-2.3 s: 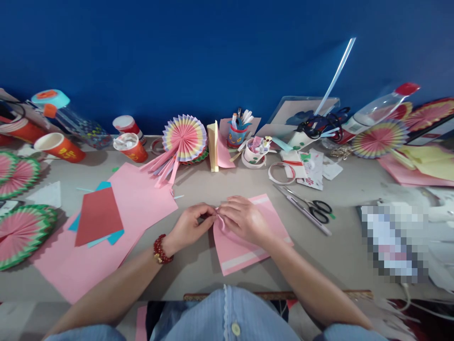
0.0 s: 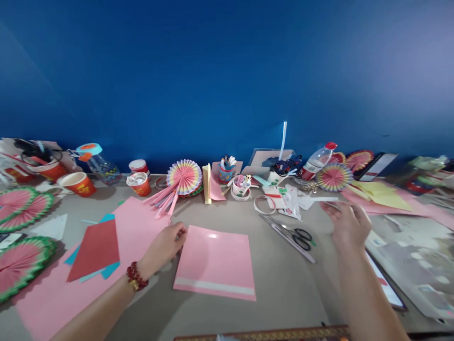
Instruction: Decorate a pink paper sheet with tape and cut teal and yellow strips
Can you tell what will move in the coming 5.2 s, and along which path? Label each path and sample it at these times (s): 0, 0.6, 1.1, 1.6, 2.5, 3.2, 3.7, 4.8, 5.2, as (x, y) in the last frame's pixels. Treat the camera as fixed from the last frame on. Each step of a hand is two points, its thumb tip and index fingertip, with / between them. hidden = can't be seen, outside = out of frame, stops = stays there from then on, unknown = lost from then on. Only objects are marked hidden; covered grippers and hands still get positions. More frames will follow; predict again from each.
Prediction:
pink paper sheet with tape: (216, 261) (212, 265) (216, 269) (217, 250) (216, 251) (216, 251) (216, 251) (220, 266) (202, 235)
white tape backing strip: (321, 199) (299, 202) (291, 203) stops
teal paper square: (94, 248) (94, 248) (94, 248) (94, 248) (97, 244) (97, 216) (106, 185) (246, 210) (239, 230)
left hand: (188, 237)/(185, 239) (182, 245)/(180, 243) (186, 265)/(191, 261) (186, 253)/(193, 244) (112, 217)/(110, 212) (93, 206)/(89, 202) (77, 188)/(67, 185) (207, 297)/(215, 277) (204, 256)/(210, 250)
right hand: (338, 199)/(341, 205) (307, 206)/(303, 207) (249, 245)/(242, 238) (236, 259)/(231, 256) (235, 252)/(230, 253) (238, 257)/(231, 256) (236, 261)/(228, 260) (265, 217)/(265, 212) (257, 230)/(256, 225)

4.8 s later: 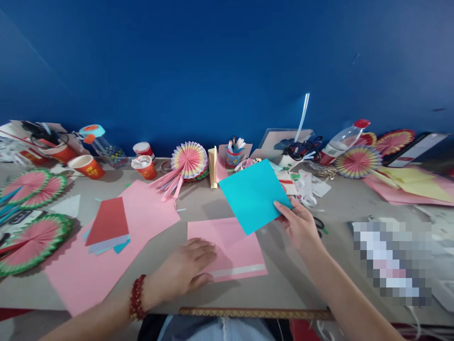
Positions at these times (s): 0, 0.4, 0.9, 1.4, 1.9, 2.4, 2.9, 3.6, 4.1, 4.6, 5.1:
pink paper sheet with tape: (226, 248) (208, 219) (221, 209) (220, 219) (221, 209) stops
teal paper square: (255, 195) (246, 216) (228, 260) (250, 271) (245, 263) (242, 259) (226, 247) (225, 254) stops
left hand: (212, 276)/(220, 258) (209, 238)/(216, 233) (212, 231)/(212, 224) (199, 243)/(206, 229) (200, 233)/(205, 218) (199, 230)/(204, 213) (198, 258)/(208, 259) (204, 281)/(205, 282) (203, 274)/(202, 280) (202, 274)/(200, 281) (202, 275)/(200, 274)
right hand: (276, 203)/(276, 198) (267, 216)/(265, 211) (249, 238)/(249, 242) (267, 248)/(271, 254) (263, 244)/(269, 252) (261, 241)/(266, 248) (257, 275)/(242, 270) (251, 280)/(248, 283) (250, 274)/(254, 282) stops

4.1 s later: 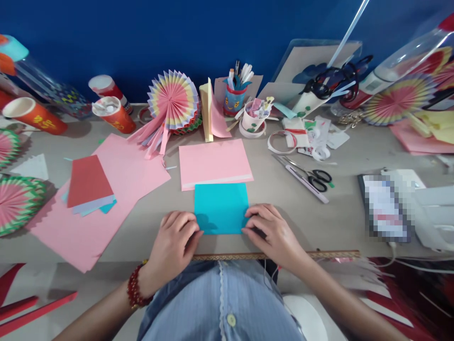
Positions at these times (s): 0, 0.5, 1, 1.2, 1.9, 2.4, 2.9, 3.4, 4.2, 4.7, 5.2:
teal paper square: (221, 209) (221, 209) (222, 209) (221, 209) (221, 209) (221, 209) (221, 209) (222, 209) (222, 210) (226, 214) (232, 213)
left hand: (198, 230)/(198, 235) (197, 229)/(195, 235) (198, 230)/(195, 230) (197, 230)/(195, 225) (196, 231)/(197, 224) (192, 235)/(216, 226) (190, 249)/(208, 236) (193, 250)/(205, 238) (180, 250)/(197, 237) (192, 244)/(203, 236) (191, 240)/(196, 235)
right hand: (247, 227)/(250, 234) (246, 227)/(251, 232) (246, 227)/(250, 232) (246, 226)/(250, 232) (246, 227)/(250, 231) (245, 227)/(250, 230) (247, 229)/(246, 228) (235, 243)/(220, 236) (271, 241)/(251, 236) (234, 240)/(228, 231) (235, 236)/(228, 229)

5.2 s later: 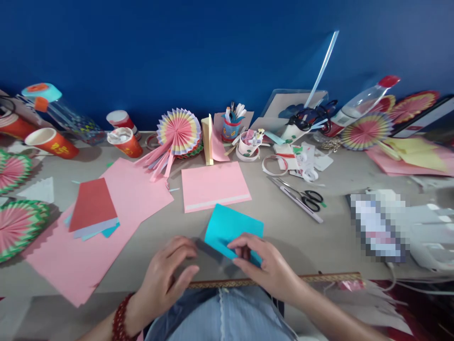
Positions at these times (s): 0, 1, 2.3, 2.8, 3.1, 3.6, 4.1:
teal paper square: (233, 234) (227, 227) (212, 223) (213, 219) (211, 217) stops
left hand: (195, 263)/(199, 258) (196, 236)/(210, 235) (200, 243)/(197, 249) (198, 234)/(194, 239) (196, 231)/(191, 236) (195, 228)/(190, 233) (192, 227)/(188, 231)
right hand: (238, 258)/(231, 251) (268, 234)/(250, 230) (234, 239)/(236, 241) (231, 230)/(237, 234) (228, 235)/(230, 235) (225, 230)/(230, 230) (225, 226)/(231, 228)

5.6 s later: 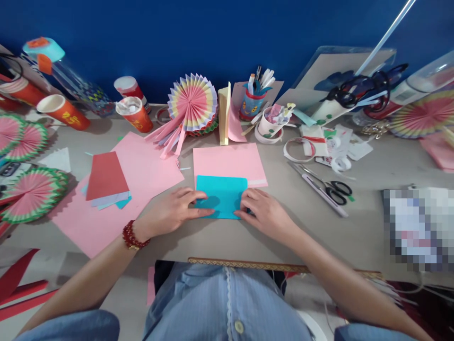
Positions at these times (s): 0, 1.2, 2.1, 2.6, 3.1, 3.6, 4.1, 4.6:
left hand: (192, 209)/(213, 213) (185, 207)/(214, 215) (195, 212)/(208, 203) (210, 263)/(224, 218) (210, 273)/(219, 221) (212, 272)/(222, 222) (212, 271)/(222, 222) (207, 270)/(218, 226)
right hand: (236, 211)/(243, 214) (236, 213)/(242, 214) (239, 218)/(223, 218) (238, 219)/(224, 218) (237, 219)/(223, 218) (274, 223)/(255, 218) (255, 234)/(246, 215) (234, 240)/(228, 215)

